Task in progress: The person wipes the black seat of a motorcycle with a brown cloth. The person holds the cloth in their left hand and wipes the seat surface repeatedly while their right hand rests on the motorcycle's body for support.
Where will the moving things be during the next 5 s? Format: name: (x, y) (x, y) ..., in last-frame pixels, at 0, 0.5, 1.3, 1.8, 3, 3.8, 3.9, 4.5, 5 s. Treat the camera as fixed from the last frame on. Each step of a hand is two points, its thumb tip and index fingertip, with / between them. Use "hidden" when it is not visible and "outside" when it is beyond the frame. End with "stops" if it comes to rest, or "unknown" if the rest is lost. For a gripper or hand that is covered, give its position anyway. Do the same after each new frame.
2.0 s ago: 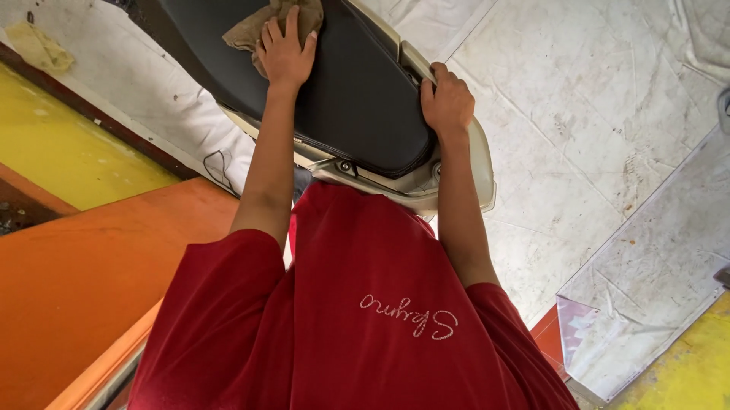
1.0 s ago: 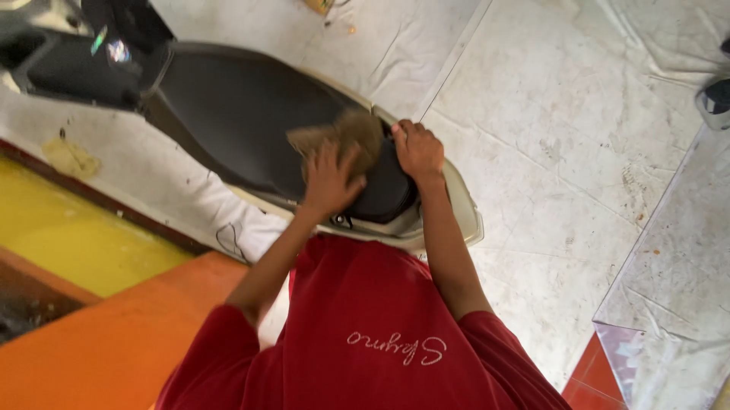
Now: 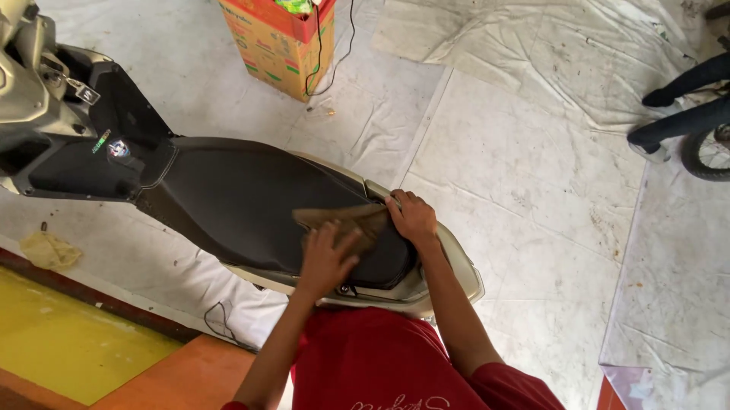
brown cloth: (342, 228) (315, 203) (272, 189) (295, 194) (342, 216) (328, 211) (351, 232) (296, 193) (261, 182)
left hand: (357, 259)/(359, 230) (336, 235)/(332, 206) (304, 207)/(288, 185) (314, 216)/(306, 192) (357, 253)/(359, 226) (346, 243)/(344, 218) (365, 263)/(369, 239) (321, 210)/(312, 195) (288, 189)/(271, 179)

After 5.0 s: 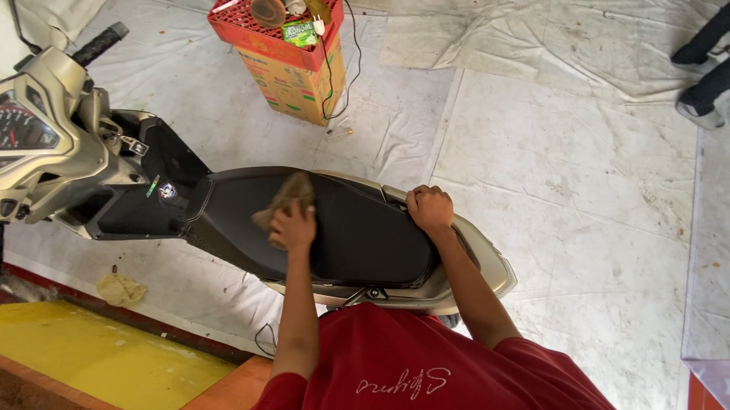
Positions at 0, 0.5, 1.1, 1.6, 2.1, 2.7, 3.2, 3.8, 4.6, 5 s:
brown cloth: (286, 204) (368, 236) (343, 224) (302, 210) (354, 238) (374, 242) (325, 218) (291, 206) (288, 214) (361, 231)
left hand: (311, 207)/(295, 199) (393, 260)/(383, 238) (373, 242)/(357, 232) (326, 199)/(308, 193) (381, 253)/(370, 237) (409, 263)/(401, 247) (363, 224)/(353, 219) (323, 215)/(313, 199) (319, 224)/(308, 209) (386, 253)/(385, 232)
right hand: (410, 191)/(415, 196) (411, 192)/(416, 196) (409, 192)/(415, 199) (407, 194)/(416, 199) (408, 192)/(414, 199) (403, 186)/(412, 186) (402, 186)/(411, 187) (395, 187)/(408, 191) (391, 193)/(410, 196) (391, 195)/(410, 196)

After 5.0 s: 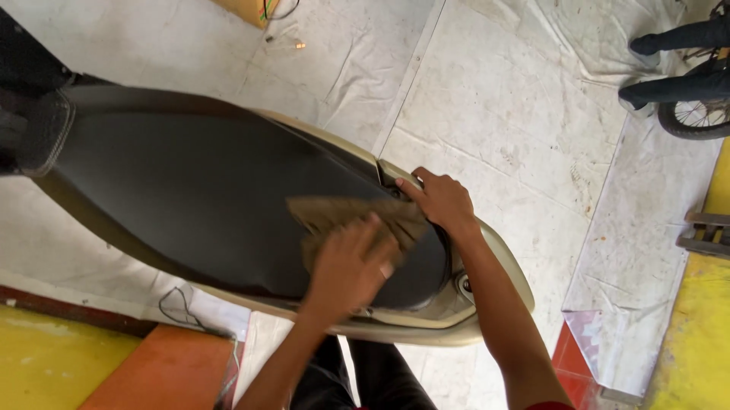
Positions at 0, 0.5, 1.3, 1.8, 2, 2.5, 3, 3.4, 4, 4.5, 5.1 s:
brown cloth: (355, 231) (258, 222) (237, 236) (250, 185) (190, 162) (332, 230) (262, 218) (323, 247) (386, 290) (301, 237) (230, 220)
left hand: (389, 269)/(390, 238) (308, 230)/(289, 207) (280, 231)/(259, 214) (285, 198)/(278, 173) (240, 165)/(223, 143) (361, 264)/(361, 238) (310, 222)/(290, 203) (359, 260)/(347, 242) (423, 319)/(422, 290) (354, 241)/(332, 217) (272, 211)/(247, 196)
right hand: (398, 181)/(416, 181) (397, 194)/(412, 198) (406, 198)/(423, 183) (409, 216)/(417, 183) (408, 222)/(421, 187) (411, 219)/(418, 197) (420, 231)/(420, 206) (429, 228)/(426, 203) (425, 240)/(421, 219) (424, 231)/(420, 210) (424, 226)/(419, 205)

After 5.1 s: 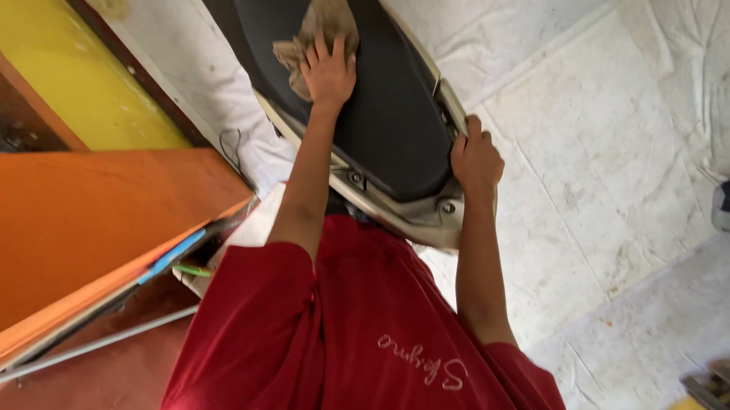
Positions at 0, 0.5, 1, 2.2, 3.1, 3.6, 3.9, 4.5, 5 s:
brown cloth: (318, 43) (394, 112) (316, 11) (392, 96) (373, 54) (331, 9) (416, 113) (317, 34) (337, 19)
left hand: (351, 57)/(341, 32) (399, 153)/(419, 132) (349, 52)/(351, 16) (392, 131)/(412, 110) (388, 83)/(403, 57) (369, 34)/outside (418, 150)/(438, 125) (354, 65)/(348, 32) (356, 48)/(360, 17)
right hand: (464, 131)/(470, 113) (463, 125)/(476, 112) (469, 147)/(483, 144) (464, 130)/(477, 134) (463, 123)/(471, 130) (460, 125)/(470, 133) (460, 128)/(472, 134) (463, 123)/(473, 130) (468, 125)/(479, 133)

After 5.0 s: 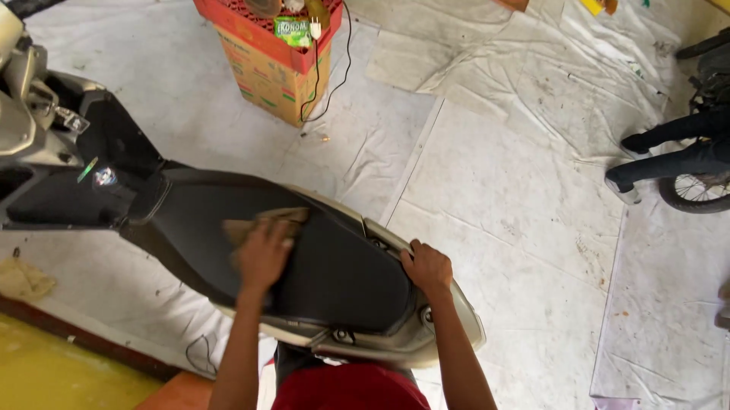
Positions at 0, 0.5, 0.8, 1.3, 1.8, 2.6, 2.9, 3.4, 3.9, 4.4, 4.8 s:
brown cloth: (265, 231) (320, 261) (283, 223) (273, 233) (236, 218) (327, 261) (205, 264) (333, 267) (216, 254) (286, 265) (299, 267)
left hand: (289, 243)/(281, 221) (340, 296)/(345, 270) (294, 245)/(300, 221) (303, 251)/(300, 229) (262, 231)/(253, 211) (343, 290)/(345, 263) (240, 256)/(218, 243) (345, 299)/(351, 277) (257, 244)/(238, 232) (311, 278)/(303, 255) (338, 284)/(329, 258)
right hand: (404, 254)/(415, 252) (396, 253)/(409, 253) (395, 258)/(410, 261) (393, 247)/(411, 260) (400, 245)/(417, 257) (392, 247)/(405, 255) (387, 247)/(400, 258) (384, 243)/(397, 253) (381, 245)/(394, 255) (384, 253)/(395, 260) (382, 253)/(391, 258)

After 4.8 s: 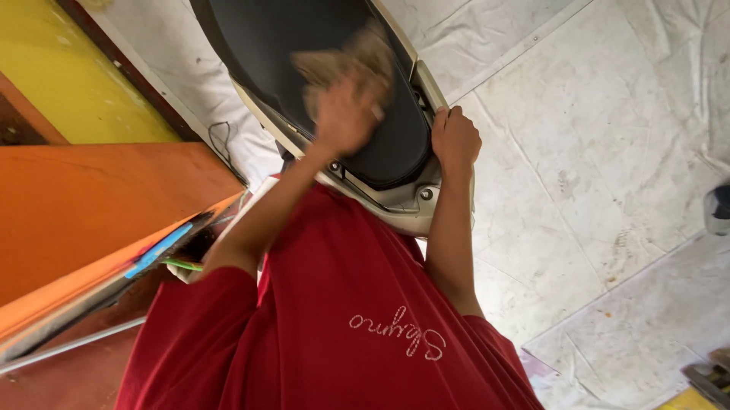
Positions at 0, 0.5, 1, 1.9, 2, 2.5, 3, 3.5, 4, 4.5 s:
brown cloth: (347, 72) (296, 44) (393, 120) (355, 53) (331, 27) (395, 108) (364, 45) (337, 27) (392, 105) (340, 29)
left hand: (378, 115)/(383, 80) (336, 54)/(330, 26) (402, 172)/(419, 149) (377, 83)/(376, 50) (366, 55)/(360, 20) (405, 154)/(420, 126) (394, 85)/(395, 48) (368, 51)/(363, 17) (400, 153)/(413, 126) (379, 50)/(371, 15)
right hand: (443, 108)/(448, 124) (439, 107)/(452, 117) (440, 118)/(452, 115) (450, 100)/(462, 107) (451, 97)/(463, 103) (449, 97)/(462, 106) (453, 96)/(463, 106) (447, 96)/(459, 108) (450, 96)/(461, 106) (452, 96)/(466, 104)

